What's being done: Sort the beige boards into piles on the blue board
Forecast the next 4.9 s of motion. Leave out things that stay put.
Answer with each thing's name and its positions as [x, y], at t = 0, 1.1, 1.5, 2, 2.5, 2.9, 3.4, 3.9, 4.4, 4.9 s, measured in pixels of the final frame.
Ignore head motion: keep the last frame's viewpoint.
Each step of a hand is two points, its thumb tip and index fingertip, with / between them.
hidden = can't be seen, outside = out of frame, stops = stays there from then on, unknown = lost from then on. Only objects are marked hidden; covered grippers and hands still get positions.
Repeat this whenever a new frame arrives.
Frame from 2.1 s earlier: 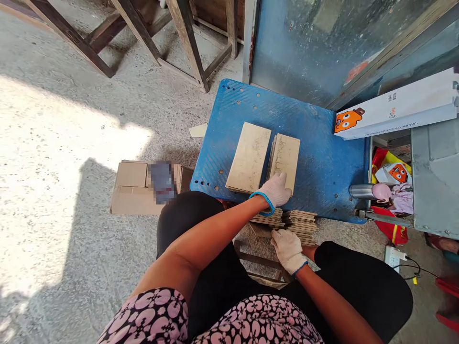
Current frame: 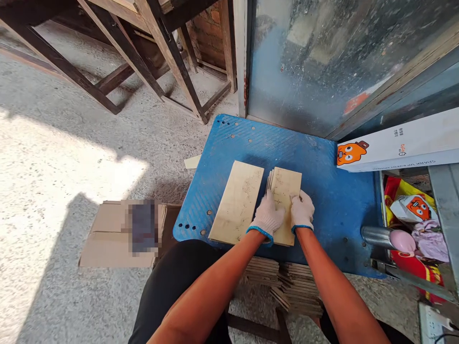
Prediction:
beige board: hidden hidden hidden hidden hidden [258, 292] [261, 294] [303, 253] [290, 219] [285, 210]
left hand: [282, 208]/[270, 191] [286, 215]/[275, 191] [293, 224]/[280, 199] [294, 230]/[283, 204] [296, 233]/[288, 209] [297, 238]/[289, 215] [296, 246]/[292, 228] [304, 246]/[297, 251] [285, 203]/[284, 210] [289, 207]/[275, 191]
right hand: [294, 195]/[291, 191] [278, 260]/[277, 255] [273, 291]/[268, 277] [273, 296]/[268, 280] [271, 304]/[267, 281] [268, 304]/[265, 293] [273, 297]/[272, 298] [331, 240]/[335, 246] [304, 210]/[297, 209] [293, 204]/[296, 196]

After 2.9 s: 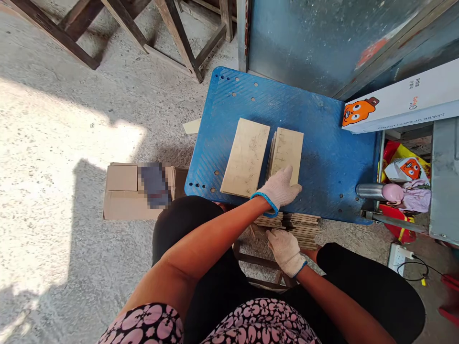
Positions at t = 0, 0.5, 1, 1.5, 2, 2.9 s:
beige board: [263, 235] [265, 235] [306, 197] [292, 175] [288, 168] [285, 164]
left hand: [300, 187]/[293, 170] [298, 194]/[294, 182] [308, 190]/[299, 198] [289, 160]/[287, 167] [292, 164]/[278, 150] [286, 162]/[271, 148]
right hand: [271, 242]/[268, 235] [275, 237]/[275, 238] [332, 185]/[335, 191] [306, 165]/[299, 167] [296, 162]/[297, 156] [293, 157]/[298, 152]

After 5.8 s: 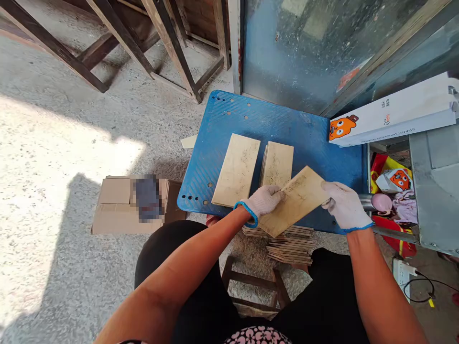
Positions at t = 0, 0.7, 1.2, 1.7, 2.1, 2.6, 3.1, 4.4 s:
beige board: [294, 202] [283, 173] stops
left hand: [283, 196]/[279, 204] [275, 167]/[275, 168] [278, 172]/[270, 170] [282, 184]/[272, 175] [283, 182]/[274, 173] [284, 187]/[272, 179] [282, 195]/[275, 184] [282, 195]/[275, 187]
right hand: [322, 183]/[325, 191] [286, 189]/[283, 188] [286, 187]/[285, 188] [287, 189]/[286, 190] [286, 192]/[286, 191] [287, 191]/[285, 191] [312, 185]/[308, 182] [271, 251]/[273, 253]

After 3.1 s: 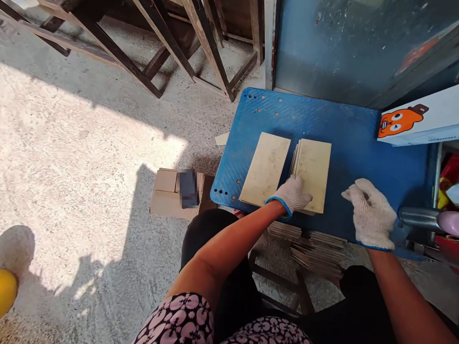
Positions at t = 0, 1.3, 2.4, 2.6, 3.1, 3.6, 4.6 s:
beige board: hidden hidden [323, 191] [315, 175] stops
left hand: [312, 198]/[304, 185] [312, 199]/[305, 189] [318, 174]/[314, 185] [305, 156]/[310, 164] [310, 167]/[303, 167] [306, 170]/[299, 167] [312, 180]/[302, 171]
right hand: [351, 191]/[345, 186] [296, 253]/[298, 255] [364, 166]/[364, 172] [331, 169]/[328, 174] [321, 175]/[318, 180] [329, 171]/[327, 178] [322, 180]/[328, 177]

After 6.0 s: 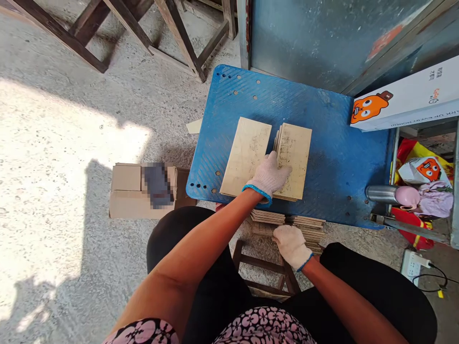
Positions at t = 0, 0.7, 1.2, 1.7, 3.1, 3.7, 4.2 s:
beige board: hidden [311, 179] [295, 164] stops
left hand: [288, 168]/[280, 160] [292, 166]/[296, 179] [288, 166]/[285, 162] [288, 165]/[282, 165] [286, 188]/[282, 160] [286, 189]/[280, 159] [286, 188]/[282, 162]
right hand: [275, 238]/[278, 242] [342, 154]/[348, 160] [312, 133]/[320, 139] [311, 127]/[314, 132] unknown

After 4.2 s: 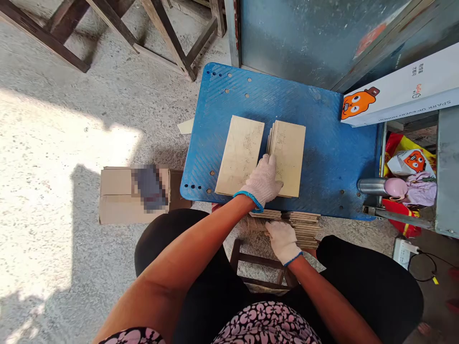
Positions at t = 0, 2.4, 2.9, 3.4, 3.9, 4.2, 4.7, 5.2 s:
beige board: [264, 226] [287, 156] stops
beige board: hidden hidden hidden [263, 224] [268, 228] [276, 222] [250, 164] [246, 160]
left hand: [281, 184]/[277, 159] [283, 157]/[272, 145] [286, 162]/[275, 150] [287, 167]/[279, 155] [289, 179]/[285, 171] [283, 177]/[278, 186] [242, 151]/[247, 152] [236, 154]/[234, 148]
right hand: [271, 231]/[268, 230] [295, 196]/[293, 193] [275, 225]/[272, 223] [271, 232]/[270, 233] [279, 224]/[275, 225] [307, 204]/[301, 206] [272, 124]/[273, 128] [261, 125]/[261, 132]

